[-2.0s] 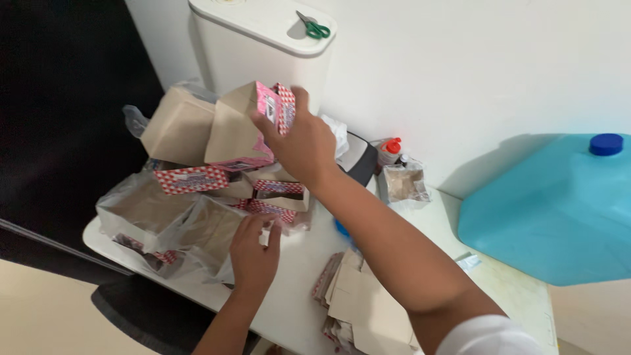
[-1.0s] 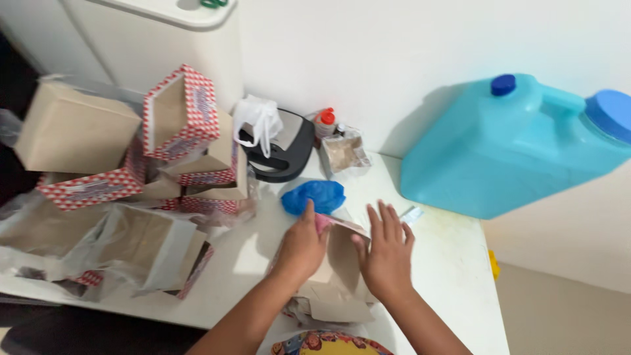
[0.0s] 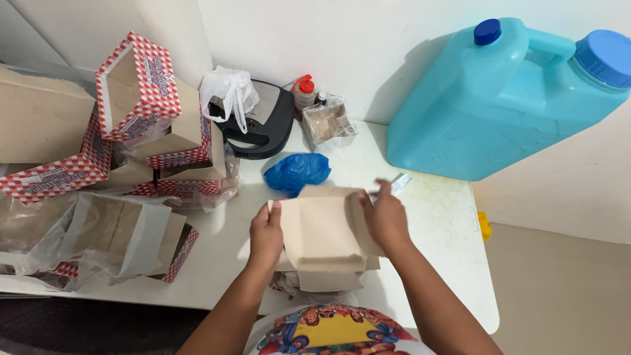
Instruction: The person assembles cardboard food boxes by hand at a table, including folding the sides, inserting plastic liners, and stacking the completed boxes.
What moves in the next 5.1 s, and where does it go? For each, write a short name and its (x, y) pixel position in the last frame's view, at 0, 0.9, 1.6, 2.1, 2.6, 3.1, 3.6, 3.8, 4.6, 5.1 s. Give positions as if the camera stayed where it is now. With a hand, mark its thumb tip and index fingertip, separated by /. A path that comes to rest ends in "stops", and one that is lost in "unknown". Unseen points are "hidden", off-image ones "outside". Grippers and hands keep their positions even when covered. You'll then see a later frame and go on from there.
pink cardboard food box: (325, 230) (343, 254) (341, 210) (342, 245) (336, 256) (319, 247) (324, 264) stops
red checkered cardboard food box: (138, 89) (138, 89) (138, 89) (138, 89) (138, 89) (138, 89) (126, 83) (127, 80) (338, 214) (340, 227)
left hand: (281, 203)/(281, 200) (331, 212)/(327, 215) (314, 224)/(296, 203) (327, 210)/(325, 191) (315, 216)/(316, 213) (287, 210)/(282, 205) (175, 113)/(128, 94) (169, 100)/(153, 92) (343, 241)/(335, 235) (352, 251)/(335, 237)
right hand: (356, 191)/(370, 184) (342, 208)/(351, 212) (393, 205)/(380, 203) (333, 210)/(328, 194) (331, 192)/(332, 202) (299, 233)/(300, 204) (303, 256)/(306, 221) (300, 234)/(303, 211) (383, 191)/(372, 213) (392, 188)/(363, 196)

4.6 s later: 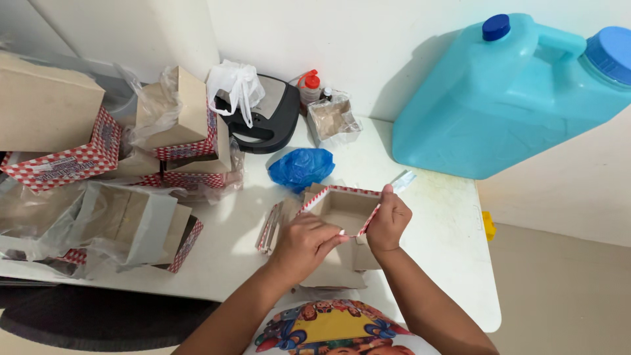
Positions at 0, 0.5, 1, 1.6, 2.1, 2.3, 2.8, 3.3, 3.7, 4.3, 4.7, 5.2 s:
red checkered cardboard food box: (343, 212) (343, 224) (358, 229) (347, 211) (347, 221) (328, 233) (343, 232) (326, 235) (328, 236) (328, 260) stops
small white box with plastic liner: (333, 120) (333, 120) (333, 120) (333, 120) (333, 120) (333, 120) (333, 120) (333, 120) (333, 120) (333, 120) (333, 120) (347, 124)
left hand: (348, 240)/(339, 233) (356, 249)/(339, 235) (348, 241)/(338, 227) (354, 237)/(344, 236) (326, 241)/(334, 220) (333, 233)/(341, 220) (352, 216)/(335, 216) (312, 273)/(320, 269) (325, 244)/(317, 224) (325, 268)/(306, 222) (325, 252)/(308, 216) (312, 240)/(304, 219)
right hand: (388, 190)/(376, 212) (399, 187)/(369, 195) (449, 194)/(422, 210) (361, 196)/(362, 209) (414, 176)/(400, 188) (374, 185)/(361, 178) (395, 171)/(388, 204) (379, 233)/(368, 241) (331, 254)/(334, 220) (312, 258)/(320, 222) (355, 162)/(355, 150) (349, 147)/(354, 143)

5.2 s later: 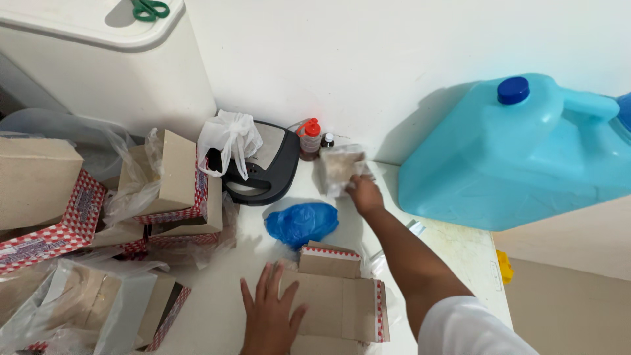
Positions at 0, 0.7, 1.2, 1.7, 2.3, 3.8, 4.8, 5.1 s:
small white box with plastic liner: (344, 168) (366, 294) (381, 349) (381, 330) outside outside (347, 321) (345, 323)
left hand: (304, 307)/(296, 281) (358, 334)/(368, 303) (373, 350)/(360, 332) outside/(372, 323) outside/(338, 314) (367, 320)/(357, 310) (343, 325)/(332, 323) (335, 324)/(342, 323)
right hand: (348, 190)/(352, 185) (381, 283)/(394, 289) (415, 352)/(398, 345) (476, 278)/(432, 300) (414, 282)/(390, 284) (434, 262)/(407, 291) (390, 281)/(383, 302) (431, 268)/(398, 288)

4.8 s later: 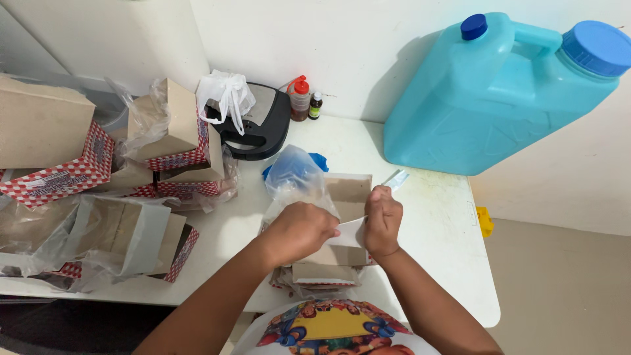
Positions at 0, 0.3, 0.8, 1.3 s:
small white box with plastic liner: (337, 212) (337, 225) (327, 231) (330, 237)
left hand: (337, 233)/(327, 235) (330, 237)/(336, 238) (344, 279)/(340, 257) (336, 264)/(331, 225)
right hand: (375, 193)/(370, 216) (412, 191)/(386, 213) (356, 239)/(354, 235) (357, 244)/(349, 237)

